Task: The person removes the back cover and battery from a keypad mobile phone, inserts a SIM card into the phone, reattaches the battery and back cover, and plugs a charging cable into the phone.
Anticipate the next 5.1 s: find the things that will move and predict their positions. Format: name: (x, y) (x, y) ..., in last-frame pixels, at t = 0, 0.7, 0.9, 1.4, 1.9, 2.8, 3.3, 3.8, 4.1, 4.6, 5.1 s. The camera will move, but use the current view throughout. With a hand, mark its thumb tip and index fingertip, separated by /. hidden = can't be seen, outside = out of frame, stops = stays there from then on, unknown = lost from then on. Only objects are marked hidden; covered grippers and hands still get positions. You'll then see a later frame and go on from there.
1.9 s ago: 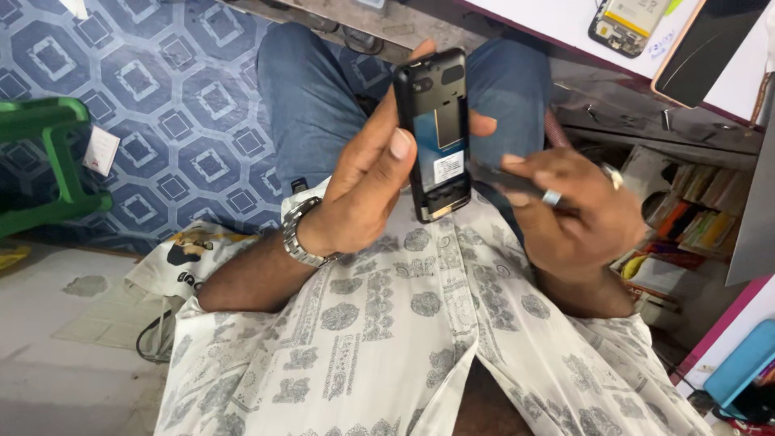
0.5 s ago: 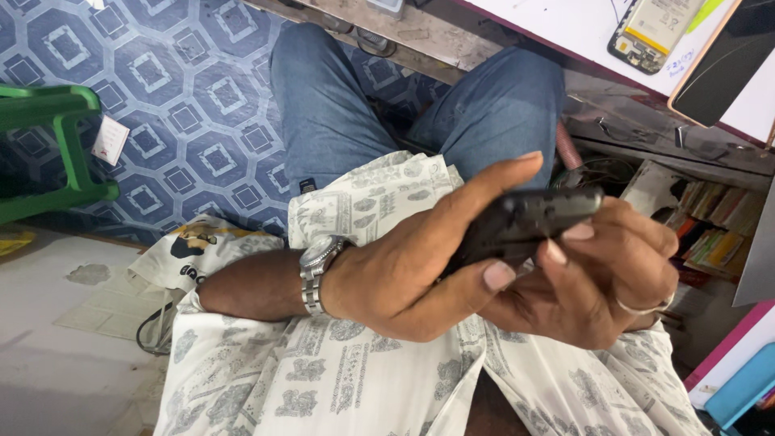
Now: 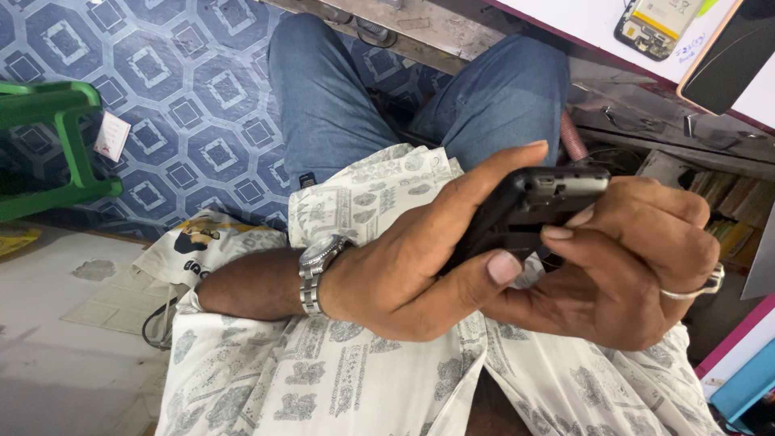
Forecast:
black keypad phone: (523, 213) (538, 209) (537, 205) (537, 202) (541, 195) (517, 163) (504, 145) (520, 127) (531, 134) (536, 129) (510, 120)
black phone battery: (515, 242) (526, 242) (525, 238) (525, 234) (527, 221) (513, 189) (500, 163) (515, 148) (522, 160) (529, 150) (509, 138)
left hand: (501, 266)/(515, 157) (515, 265)/(533, 167) (516, 257)/(535, 169) (513, 254)/(529, 168) (521, 240)/(532, 150) (490, 173)/(527, 103) (481, 152)/(501, 99) (494, 182)/(492, 93) (500, 189)/(497, 104) (501, 183)/(515, 104) (479, 157)/(483, 87)
right hand: (498, 236)/(563, 232) (484, 252)/(558, 240) (483, 258)/(556, 231) (478, 256)/(563, 228) (501, 227)/(588, 215) (491, 248)/(579, 172) (489, 202)/(540, 154) (505, 189)/(559, 140) (524, 198)/(570, 153) (505, 181)/(543, 160) (510, 183)/(542, 171)

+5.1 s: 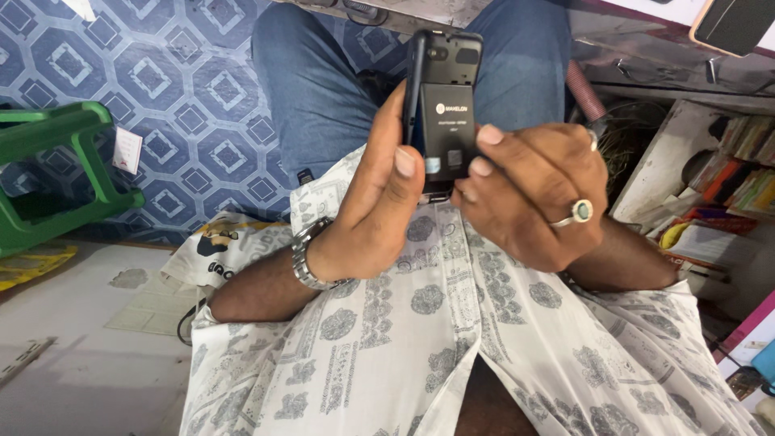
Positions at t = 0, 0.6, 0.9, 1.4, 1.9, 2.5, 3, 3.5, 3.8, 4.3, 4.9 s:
black keypad phone: (442, 115) (435, 118) (448, 130) (456, 143) (446, 145) (425, 148) (421, 147) (442, 141) (451, 137) (457, 135) (487, 211)
black phone battery: (448, 133) (446, 136) (440, 178) (448, 194) (447, 198) (445, 193) (435, 187) (442, 185) (444, 180) (447, 179) (475, 240)
left hand: (406, 160)/(417, 81) (407, 150)/(425, 89) (395, 166)/(434, 107) (407, 195)/(437, 133) (416, 186)/(440, 144) (431, 193)/(423, 127) (421, 186)/(409, 94) (439, 189)/(422, 103) (441, 183)/(430, 97) (446, 180)/(440, 97) (458, 254)/(468, 171)
right hand: (457, 178)/(481, 165) (453, 165)/(456, 159) (431, 207)/(436, 215) (437, 229)/(488, 155) (420, 235)/(484, 163) (425, 232)/(483, 153) (408, 243)/(463, 154) (424, 214)/(474, 148) (433, 220)/(477, 144) (433, 209)/(476, 146) (436, 256)/(495, 231)

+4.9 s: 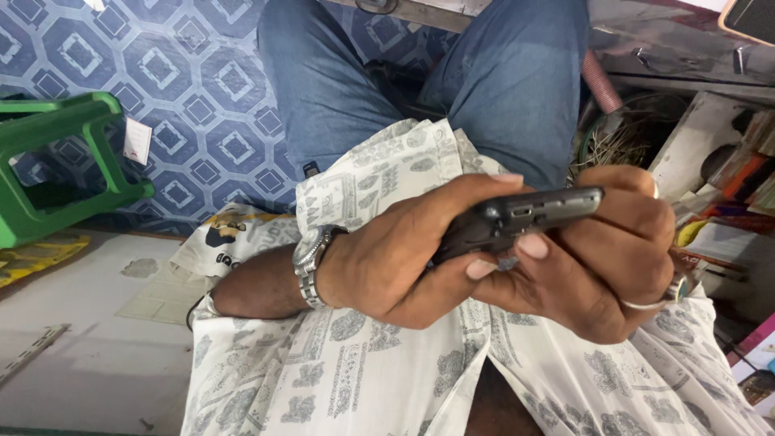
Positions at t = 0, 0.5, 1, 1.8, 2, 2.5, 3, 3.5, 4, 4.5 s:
black keypad phone: (515, 220) (514, 213) (502, 183) (507, 194) (509, 192) (511, 186) (507, 183) (502, 166) (491, 156) (485, 144)
black phone battery: (499, 249) (495, 244) (487, 219) (493, 227) (496, 226) (498, 220) (495, 217) (489, 203) (482, 192) (477, 180)
left hand: (482, 264)/(496, 179) (486, 262)/(492, 172) (483, 238)/(489, 141) (482, 251)/(490, 152) (484, 244)/(493, 153) (485, 240)/(497, 152) (481, 243)/(488, 159) (477, 219)/(486, 142) (478, 198)/(477, 152) (476, 180)/(474, 143)
right hand: (457, 263)/(521, 241) (463, 259)/(532, 233) (457, 234)/(530, 197) (460, 236)/(543, 210) (460, 230)/(548, 204) (467, 247)/(539, 209) (468, 241)/(535, 210) (477, 239)/(531, 193) (466, 214)/(521, 180) (455, 200)/(523, 165)

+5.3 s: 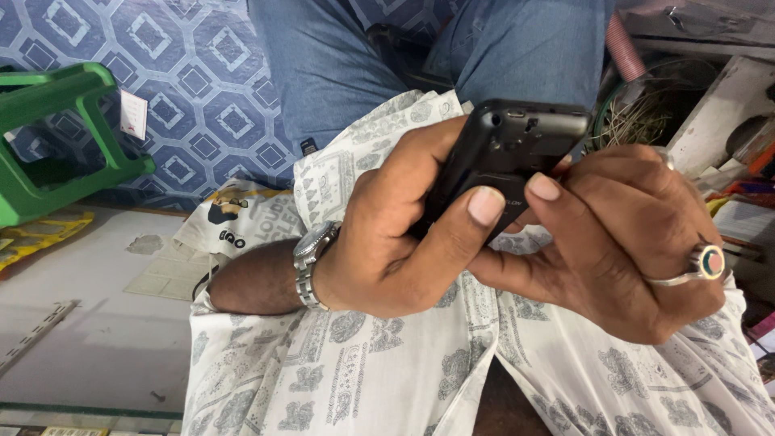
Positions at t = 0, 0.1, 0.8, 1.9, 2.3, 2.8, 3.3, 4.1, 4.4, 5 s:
black keypad phone: (496, 163) (496, 163) (494, 154) (489, 141) (500, 180) (473, 131) (482, 138) (462, 105) (439, 85) (456, 100)
black phone battery: (487, 203) (487, 203) (485, 194) (487, 178) (498, 213) (473, 168) (485, 169) (463, 131) (439, 92) (459, 124)
left hand: (484, 198)/(494, 137) (485, 200)/(494, 137) (485, 188)/(490, 137) (480, 170)/(483, 143) (475, 212)/(478, 166) (454, 160)/(464, 122) (458, 165)/(462, 106) (435, 98)/(445, 79) (417, 45)/(430, 55) (441, 91)/(448, 76)
right hand: (473, 220)/(540, 176) (473, 221)/(543, 175) (474, 219)/(536, 169) (465, 215)/(545, 165) (457, 231)/(548, 206) (504, 171)/(517, 114) (494, 185)/(483, 161) (496, 147)/(455, 123) (492, 113)/(442, 91) (492, 137)/(462, 117)

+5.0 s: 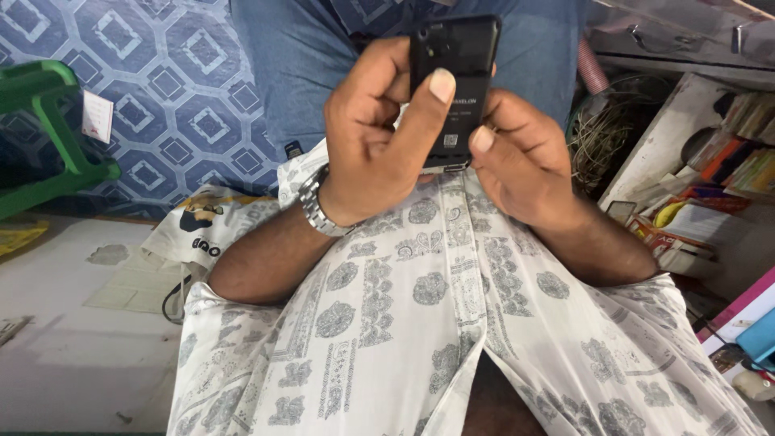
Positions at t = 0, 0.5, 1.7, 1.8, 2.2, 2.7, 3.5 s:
black keypad phone: (451, 94) (459, 112) (463, 132) (464, 132) (452, 136) (438, 139) (438, 142)
black phone battery: (455, 116) (468, 137) (478, 172) (494, 176) (524, 217) (534, 237) (531, 192)
left hand: (440, 83)/(445, 70) (448, 136)/(443, 89) (445, 170)/(444, 98) (436, 174)/(440, 100) (424, 169)/(426, 93) (419, 165)/(422, 91) (427, 173)/(427, 104)
right hand: (483, 132)/(454, 113) (453, 170)/(513, 115) (507, 173)/(515, 152) (513, 184)/(524, 159) (538, 204)/(553, 194) (499, 267)/(559, 229) (529, 174)/(562, 151)

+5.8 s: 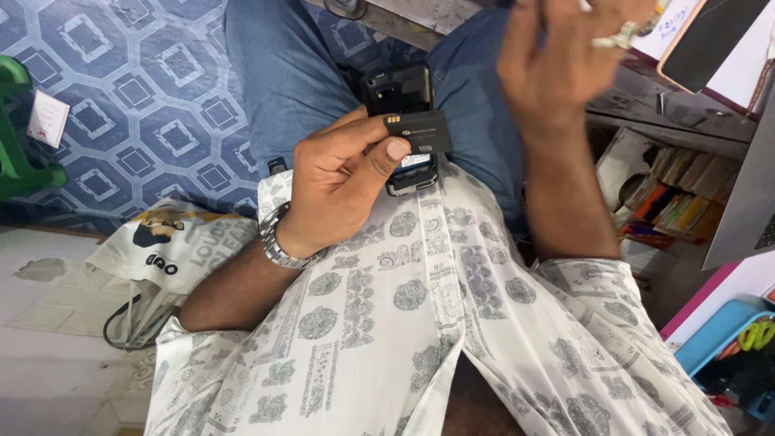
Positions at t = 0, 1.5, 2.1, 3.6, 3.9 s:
black keypad phone: (403, 131) (382, 132) (391, 140) (406, 157) (418, 153)
black phone battery: (418, 133) (391, 107) (405, 115) (461, 165) (512, 211)
white phone battery: hidden (419, 129) (424, 140) (454, 179) (482, 187)
left hand: (400, 146)/(415, 122) (379, 121)/(392, 120) (392, 147)/(404, 135) (411, 176)/(420, 157) (419, 171)/(432, 152)

